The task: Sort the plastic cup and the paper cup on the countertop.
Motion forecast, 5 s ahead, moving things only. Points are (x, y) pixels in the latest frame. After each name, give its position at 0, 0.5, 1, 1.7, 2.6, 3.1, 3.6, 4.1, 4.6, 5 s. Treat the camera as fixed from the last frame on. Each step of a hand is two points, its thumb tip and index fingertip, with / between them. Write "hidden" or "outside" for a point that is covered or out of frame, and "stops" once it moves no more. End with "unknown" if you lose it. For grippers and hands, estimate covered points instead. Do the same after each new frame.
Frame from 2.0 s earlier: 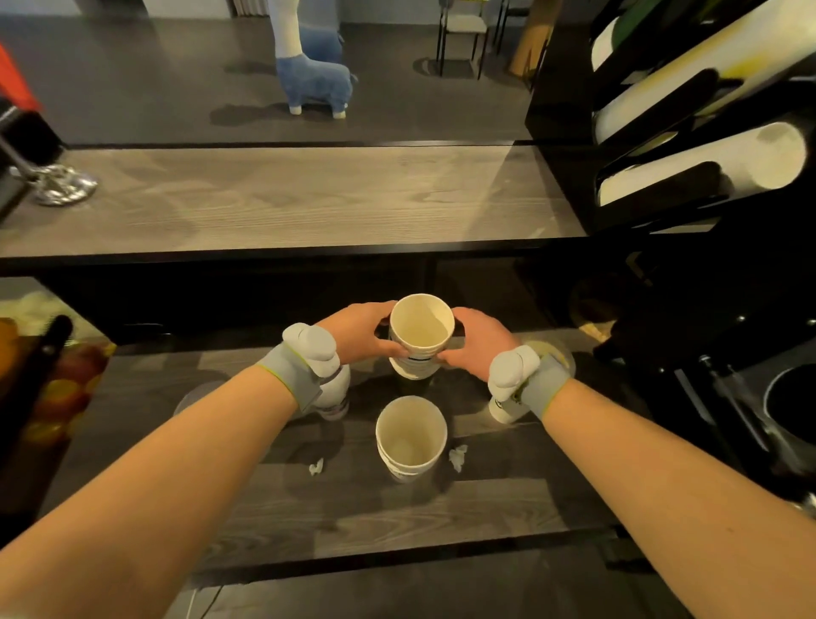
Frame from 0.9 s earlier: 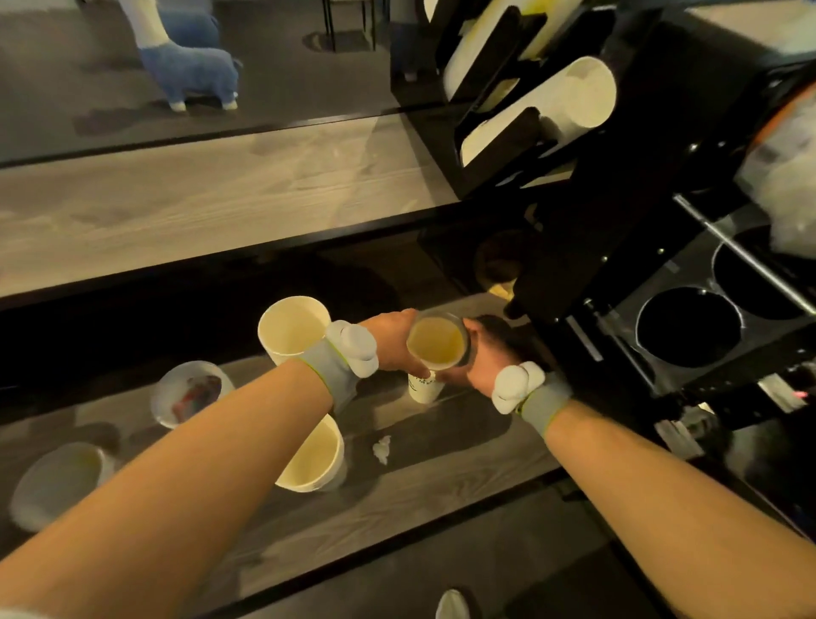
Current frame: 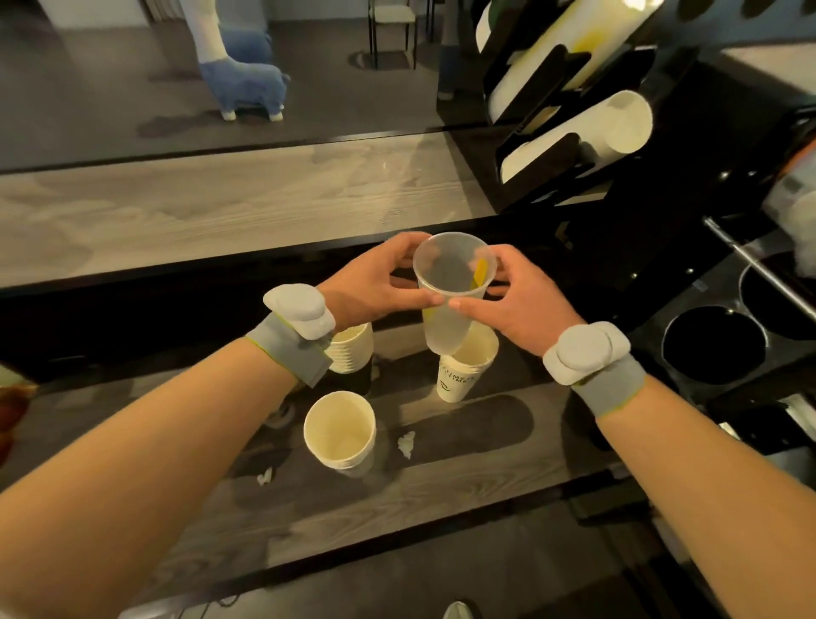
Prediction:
clear plastic cup with yellow print: (451, 288) (334, 327) (212, 384) outside (121, 446) (124, 444) stops
short stack of white paper cups: (464, 365) (464, 365) (464, 365) (464, 365) (464, 365) (464, 365) (460, 360) (462, 351) (468, 321) (377, 289)
left hand: (449, 296)/(440, 242) (326, 311)/(320, 247) (203, 356)/(200, 296) outside (113, 477)/(98, 409) (253, 354)/(255, 335) (455, 367)/(448, 324) (451, 364)/(455, 321) (468, 296)/(452, 259) (356, 270)/(362, 221)
right hand: (448, 301)/(466, 254) (331, 313)/(359, 256) (198, 351)/(237, 299) outside/(7, 349) (111, 467)/(150, 401) (246, 354)/(266, 315) (471, 359)/(505, 307) (463, 368)/(477, 331) (466, 282)/(477, 259) (364, 258)/(400, 217)

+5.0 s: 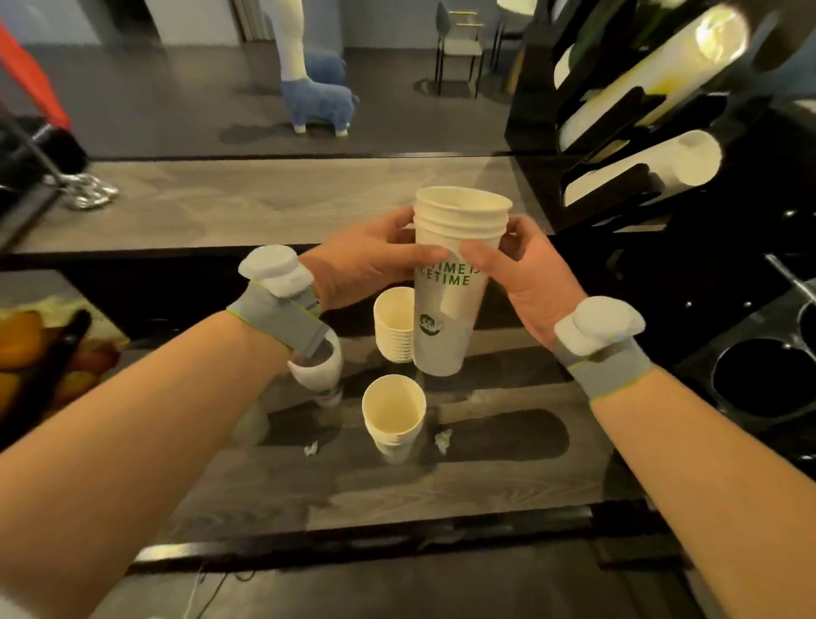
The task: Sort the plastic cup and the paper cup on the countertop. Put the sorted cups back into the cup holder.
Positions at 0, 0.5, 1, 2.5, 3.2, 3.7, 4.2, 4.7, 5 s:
short stack of white paper cups: (453, 281) (363, 336) (381, 362) (402, 398) hidden hidden hidden hidden hidden
stack of white paper cups: (394, 417) (394, 417) (394, 417) (399, 418) (502, 306) (729, 178) outside outside outside
left hand: (443, 259)/(447, 221) (362, 342)/(354, 279) (381, 381)/(371, 315) (388, 461)/(383, 391) (516, 349)/(504, 258) (733, 106)/outside (687, 172)/(692, 83) (707, 159)/(698, 112) (711, 159)/(686, 121)
right hand: (456, 248)/(480, 222) (352, 341)/(379, 272) (377, 378)/(401, 310) (398, 453)/(414, 399) (496, 395)/(507, 334) (796, 323)/(779, 278) outside outside outside

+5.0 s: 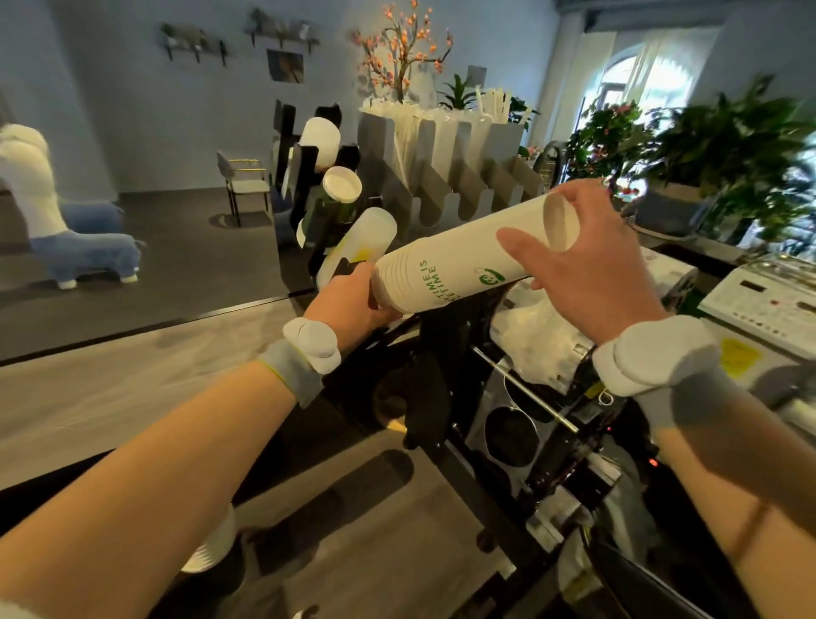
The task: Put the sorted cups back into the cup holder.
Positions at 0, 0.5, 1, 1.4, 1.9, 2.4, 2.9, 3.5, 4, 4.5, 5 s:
stack of white paper cups: (472, 255) (475, 260) (449, 269) (455, 267) (456, 266) (458, 269) (473, 241) (435, 268) (399, 279) (365, 299) (365, 299)
stack of green paper cups: (213, 549) (213, 549) (213, 549) (213, 549) (213, 549) (213, 549) (213, 549) (213, 549) (213, 549) (213, 549) (199, 535)
left hand: (398, 309)/(378, 281) (407, 316)/(387, 288) (386, 313)/(384, 292) (405, 325)/(393, 280) (414, 331)/(398, 277) (403, 326)/(395, 281) (413, 301)/(408, 254) (395, 320)/(385, 266) (388, 310)/(379, 276) (256, 403)/(249, 384) (203, 537)/(173, 470)
right hand: (500, 226)/(540, 201) (502, 226)/(536, 202) (457, 244)/(489, 214) (463, 237)/(498, 212) (464, 234)/(499, 213) (463, 239)/(499, 216) (486, 200)/(523, 183) (440, 246)/(471, 214) (396, 283)/(414, 241) (298, 372)/(304, 327) (234, 557)/(253, 485)

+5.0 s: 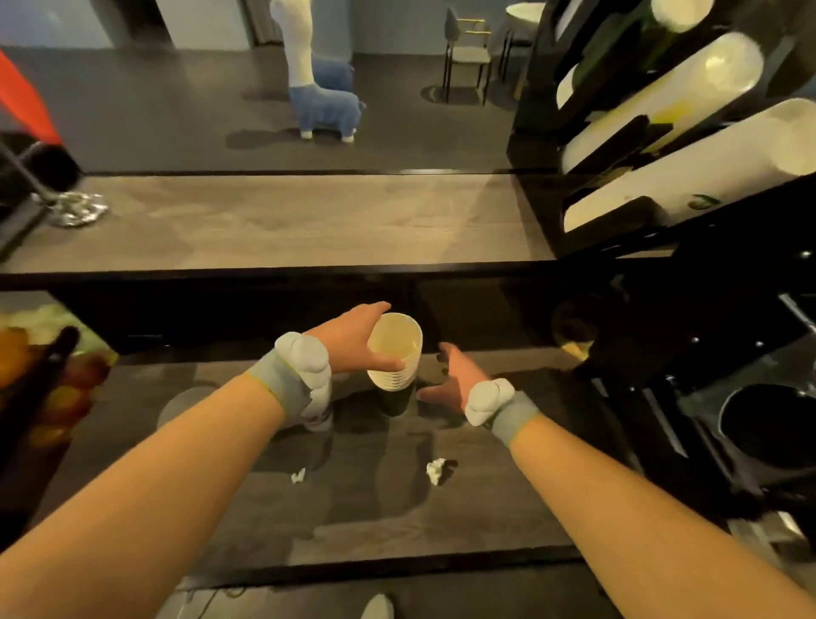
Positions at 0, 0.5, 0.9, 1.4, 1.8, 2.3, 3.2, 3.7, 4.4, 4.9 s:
stack of green paper cups: (395, 361) (394, 358) (417, 318) (488, 204) (671, 41) outside outside outside (663, 22) (623, 56)
left hand: (405, 364)/(387, 301) (400, 358)/(395, 306) (432, 288)/(425, 237) (488, 131)/(476, 54) outside outside (706, 11)/outside (682, 22)/outside (679, 18)/outside (621, 24)/outside
right hand: (417, 392)/(440, 342) (390, 393)/(411, 347) (409, 331)/(433, 286) (491, 216)/(525, 185) (775, 101)/outside unknown

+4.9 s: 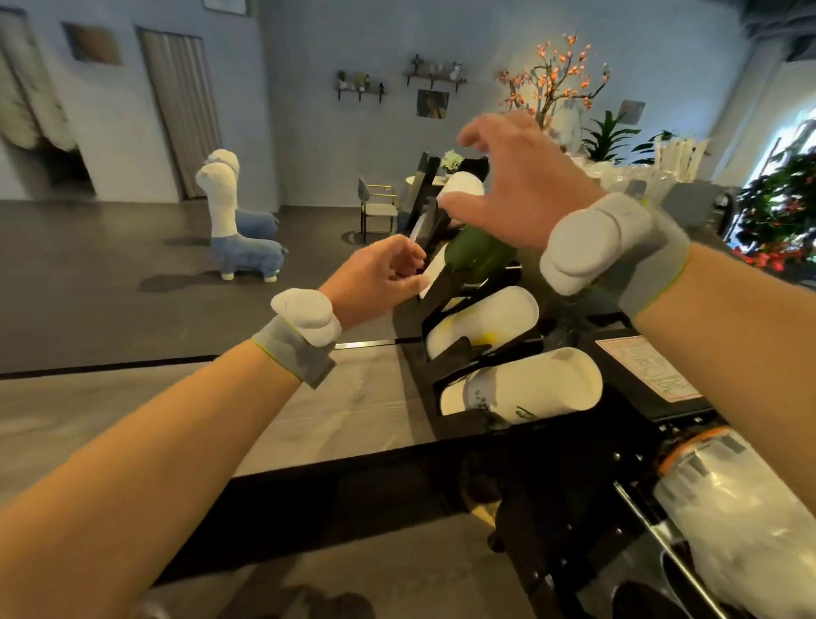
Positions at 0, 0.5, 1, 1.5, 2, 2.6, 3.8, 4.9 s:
stack of plastic cups with red and blue print: outside outside outside outside (108, 493) (230, 399) (543, 28) (516, 143)
left hand: (430, 278)/(428, 259) (123, 501)/(129, 485) outside/(118, 590) outside/(140, 563) (165, 444)/(175, 385) (193, 342)/(259, 323) (469, 163)/(455, 95) (480, 213)/(469, 179)
right hand: (444, 198)/(464, 141) (199, 465)/(218, 423) outside/(185, 595) outside (177, 466)/(229, 417) (293, 442)/(339, 379) outside (534, 124)/(535, 69)

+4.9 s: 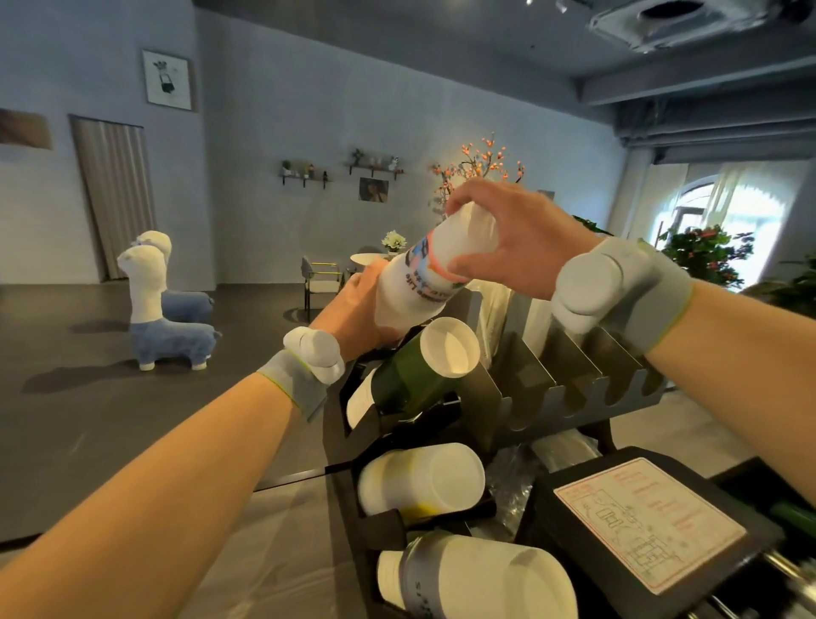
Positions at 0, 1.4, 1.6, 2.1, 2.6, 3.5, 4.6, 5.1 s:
stack of yellow-print plastic cups: hidden hidden hidden hidden hidden outside (609, 446) (518, 462)
stack of plastic cups with red and blue print: (436, 265) (386, 297) (393, 292) stops
left hand: (405, 336)/(391, 297) (294, 375)/(290, 346) (129, 530)/(146, 492) outside unknown
right hand: (450, 263)/(445, 206) (348, 307)/(362, 277) (178, 472)/(217, 419) outside unknown

